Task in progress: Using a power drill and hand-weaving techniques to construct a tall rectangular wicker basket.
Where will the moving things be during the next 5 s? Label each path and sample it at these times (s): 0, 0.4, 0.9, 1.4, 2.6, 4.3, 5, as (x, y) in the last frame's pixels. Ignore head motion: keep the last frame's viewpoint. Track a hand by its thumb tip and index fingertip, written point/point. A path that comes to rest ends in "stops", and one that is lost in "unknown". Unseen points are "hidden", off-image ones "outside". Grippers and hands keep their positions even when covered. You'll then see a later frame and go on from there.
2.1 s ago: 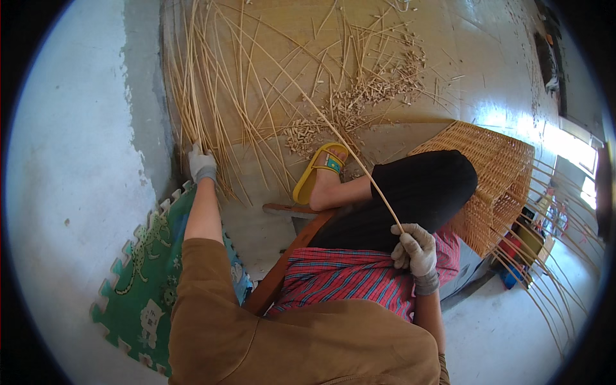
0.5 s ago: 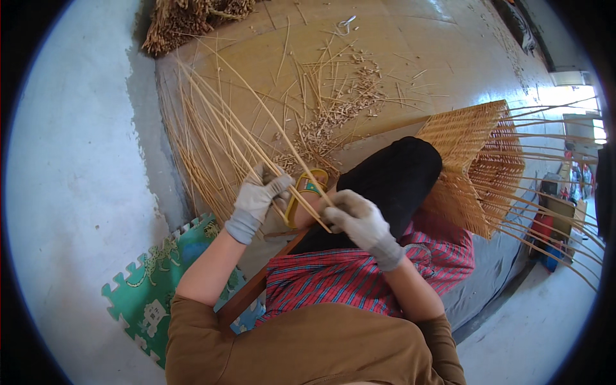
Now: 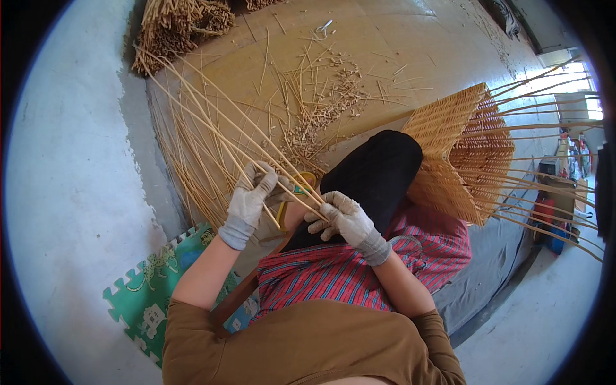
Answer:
single long wicker rod: (246, 119) (246, 121) (331, 366) outside hidden hidden hidden
small bunch of wicker strands: (221, 137) (235, 120) (443, 261) hidden (427, 293) (467, 283) (479, 260)
left hand: (272, 176)/(272, 170) (303, 180)/(306, 171) (432, 274)/(435, 272) (435, 247)/(438, 246) (432, 184)/(440, 196) (437, 233)/(443, 242) (433, 235)/(441, 243)
right hand: (322, 206)/(315, 207) (320, 215)/(316, 211) (502, 280)/(509, 258) outside (447, 262)/(462, 246) (446, 247)/(440, 257) (443, 238)/(433, 252)

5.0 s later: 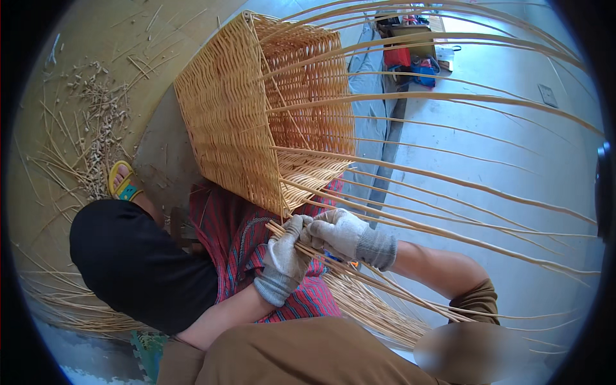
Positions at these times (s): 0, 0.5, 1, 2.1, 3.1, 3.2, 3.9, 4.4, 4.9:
rectangular wicker basket: (265, 114) (265, 114) (252, 75) (261, 88) (261, 88) (261, 88) (250, 85) (242, 78) (242, 78)
small bunch of wicker strands: (371, 281) (366, 278) (346, 263) (385, 232) (390, 234) (387, 230) (322, 221) (344, 245) (370, 255)
left hand: (294, 216)/(308, 221) (290, 220)/(309, 223) (253, 199)/(265, 182) (316, 178)/(328, 176) (321, 176)/(330, 175) (320, 172)/(329, 173) (255, 176)/(255, 169) (251, 198)/(251, 194) (295, 209)/(306, 207)
right hand: (308, 222)/(307, 239) (304, 227)/(308, 245) (319, 189)/(290, 196) (335, 182)/(332, 185) (331, 174)/(328, 181) (332, 168)/(330, 174) (357, 71)/(351, 66) (291, 221)/(285, 207) (320, 216)/(320, 224)

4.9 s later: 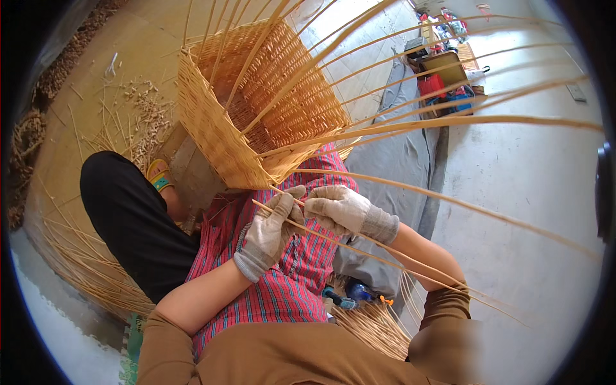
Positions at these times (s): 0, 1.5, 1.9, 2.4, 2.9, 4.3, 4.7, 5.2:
rectangular wicker basket: (260, 104) (260, 104) (237, 88) (261, 110) (256, 116) (256, 116) (251, 116) (232, 108)
small bunch of wicker strands: (371, 256) (310, 222) (346, 239) (339, 250) (415, 270) (424, 257) (425, 208) (335, 181)
left hand: (284, 194)/(299, 196) (238, 153)/(259, 149) (192, 169)/(193, 161) (202, 157)/(206, 153) (294, 195)/(312, 205) (287, 199)/(294, 207) (277, 182)/(286, 191) (177, 177)/(175, 161)
right hand: (308, 202)/(311, 214) (289, 160)/(285, 181) (331, 72)/(327, 70) (313, 175)/(315, 167) (312, 212)/(312, 220) (286, 203)/(299, 220) (300, 188)/(296, 193) (240, 181)/(234, 159)

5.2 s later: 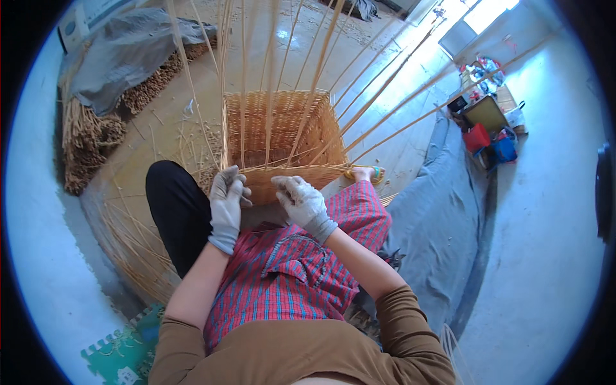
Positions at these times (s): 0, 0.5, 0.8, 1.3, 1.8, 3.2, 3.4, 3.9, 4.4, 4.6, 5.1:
small bunch of wicker strands: (332, 167) (332, 167) (331, 160) (326, 274) (333, 165) (414, 202) (405, 184) (412, 182) (431, 177) (415, 180) (440, 179)
left hand: (234, 180)/(235, 169) (252, 195)/(257, 164) (241, 187)/(244, 168) (247, 179)/(244, 156) (251, 172)/(252, 166) (288, 165)/(293, 161) (286, 170)/(291, 164) (290, 175)/(294, 168) (285, 166)/(294, 161) (285, 124)/(284, 126) (321, 161)/(324, 161)
right hand: (282, 195)/(278, 176) (268, 197)/(267, 184) (273, 178)/(273, 163) (281, 237)/(265, 227) (310, 167)/(318, 148) (358, 176)/(361, 172) (348, 183)/(351, 180) (336, 170)/(340, 169) (329, 177)/(334, 168) (331, 163)/(332, 151) (352, 163)/(358, 145)

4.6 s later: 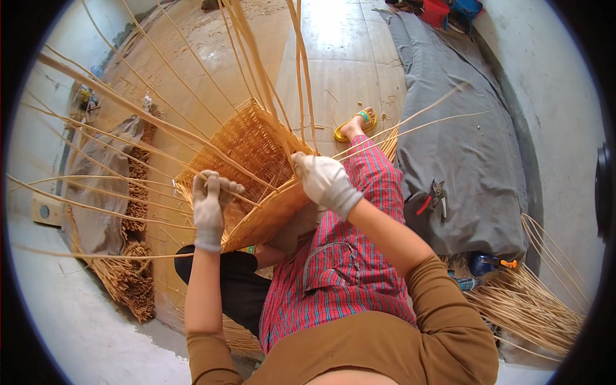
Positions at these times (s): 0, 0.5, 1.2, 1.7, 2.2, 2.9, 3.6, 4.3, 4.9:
small bunch of wicker strands: (375, 140) (391, 134) (389, 135) (382, 116) (387, 111) (405, 145) (411, 146) (399, 151) (396, 144)
left hand: (224, 178)/(226, 178) (283, 176)/(286, 175) (287, 179)/(292, 171) (256, 171)/(257, 164) (310, 160)/(307, 155) (279, 190)/(273, 190) (289, 190)/(281, 188) (294, 187)/(303, 173) (310, 185)/(307, 174)
right hand: (298, 166)/(290, 154) (309, 159)/(298, 141) (338, 153)/(342, 146) (318, 162)/(320, 148) (333, 143)/(337, 122) (297, 183)/(297, 158) (321, 175)/(322, 172) (322, 178)/(324, 176) (343, 164)/(340, 169)

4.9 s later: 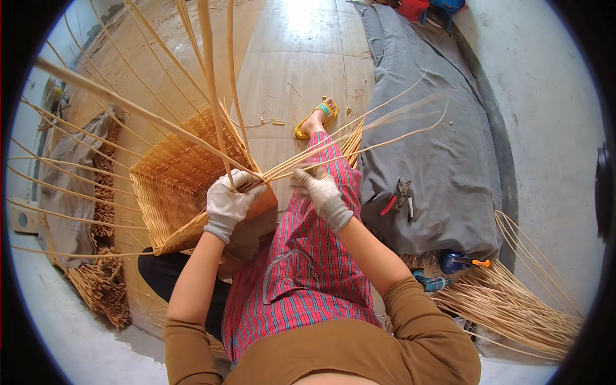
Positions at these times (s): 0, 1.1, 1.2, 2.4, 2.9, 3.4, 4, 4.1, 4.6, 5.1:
rectangular wicker basket: (200, 183) (195, 180) (195, 183) (196, 179) (194, 177) (191, 177) (196, 178) (196, 177) (184, 195) (182, 194)
small bunch of wicker strands: (356, 144) (364, 118) (362, 117) (358, 118) (377, 117) (348, 126) (359, 127) (358, 122) (355, 187) (305, 214)
left hand: (262, 190)/(259, 179) (264, 189)/(260, 178) (262, 189)/(258, 179) (252, 205)/(254, 174) (256, 201)/(260, 177) (255, 202)/(258, 181) (251, 202)/(257, 179) (251, 202)/(259, 180) (236, 240)/(249, 230) (238, 241)/(248, 229)
right hand: (298, 166)/(296, 171) (250, 164)/(239, 147) (248, 170)/(236, 149) (235, 163)/(221, 168) (268, 209)/(241, 197) (301, 139)/(308, 137) (295, 144)/(300, 140) (282, 148)/(278, 139) (251, 215)/(246, 215) (230, 200)/(219, 187)

